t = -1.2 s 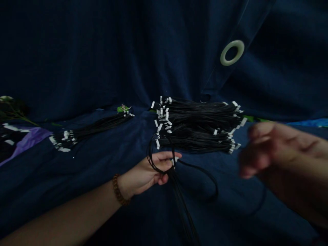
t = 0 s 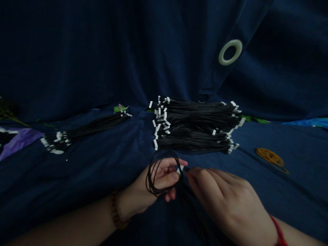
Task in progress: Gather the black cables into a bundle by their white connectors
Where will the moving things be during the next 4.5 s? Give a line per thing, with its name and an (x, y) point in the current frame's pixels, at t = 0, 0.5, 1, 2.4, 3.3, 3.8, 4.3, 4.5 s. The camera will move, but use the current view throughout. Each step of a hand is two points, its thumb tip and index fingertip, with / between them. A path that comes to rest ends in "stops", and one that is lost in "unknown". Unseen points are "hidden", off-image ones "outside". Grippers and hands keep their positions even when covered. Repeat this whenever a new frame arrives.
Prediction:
looped black cable bundle with white connectors: (176, 178) (178, 181) (169, 167) (172, 174) (173, 173) (173, 176) stops
left hand: (182, 174)/(185, 165) (182, 177)/(187, 169) (172, 160)/(173, 150) (177, 169)/(180, 160) (176, 167)/(178, 158) (176, 170)/(180, 162) stops
right hand: (196, 182)/(192, 186) (193, 182)/(187, 184) (220, 209)/(219, 222) (202, 190)/(193, 195) (268, 109)/(265, 113) (208, 192)/(212, 211) (207, 188)/(211, 207) (204, 186)/(211, 206)

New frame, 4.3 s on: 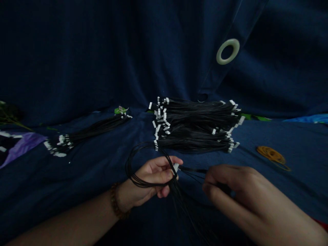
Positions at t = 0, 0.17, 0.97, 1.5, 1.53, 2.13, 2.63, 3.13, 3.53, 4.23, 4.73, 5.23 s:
looped black cable bundle with white connectors: (173, 177) (173, 177) (174, 177) (178, 179) (178, 179) (170, 165) (171, 169) (172, 173) (172, 171) (173, 174) (171, 169) (172, 170)
left hand: (175, 173)/(181, 162) (175, 172)/(181, 162) (179, 176)/(184, 166) (182, 178)/(187, 169) (183, 179)/(187, 170) (173, 160)/(174, 152) (174, 164)/(176, 154) (176, 167)/(179, 158) (172, 167)/(175, 155) (175, 170)/(178, 159) (174, 164)/(176, 156) (174, 166)/(177, 156)
right hand: (206, 187)/(211, 206) (204, 185)/(211, 205) (204, 188)/(209, 203) (198, 182)/(198, 194) (197, 182)/(198, 194) (212, 166)/(208, 162) (206, 193)/(201, 204) (189, 184)/(187, 198) (193, 199)/(182, 202) (185, 187)/(180, 196) (221, 161)/(215, 164) (207, 173)/(207, 179)

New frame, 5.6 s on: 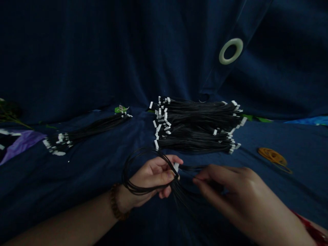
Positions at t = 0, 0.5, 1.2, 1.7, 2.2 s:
left hand: (177, 174)/(182, 163) (180, 176)/(183, 165) (181, 177)/(186, 167) (179, 171)/(182, 162) (178, 167)/(179, 156)
right hand: (201, 182)/(199, 189) (202, 183)/(201, 190) (201, 187)/(204, 198) (214, 177)/(208, 172) unknown

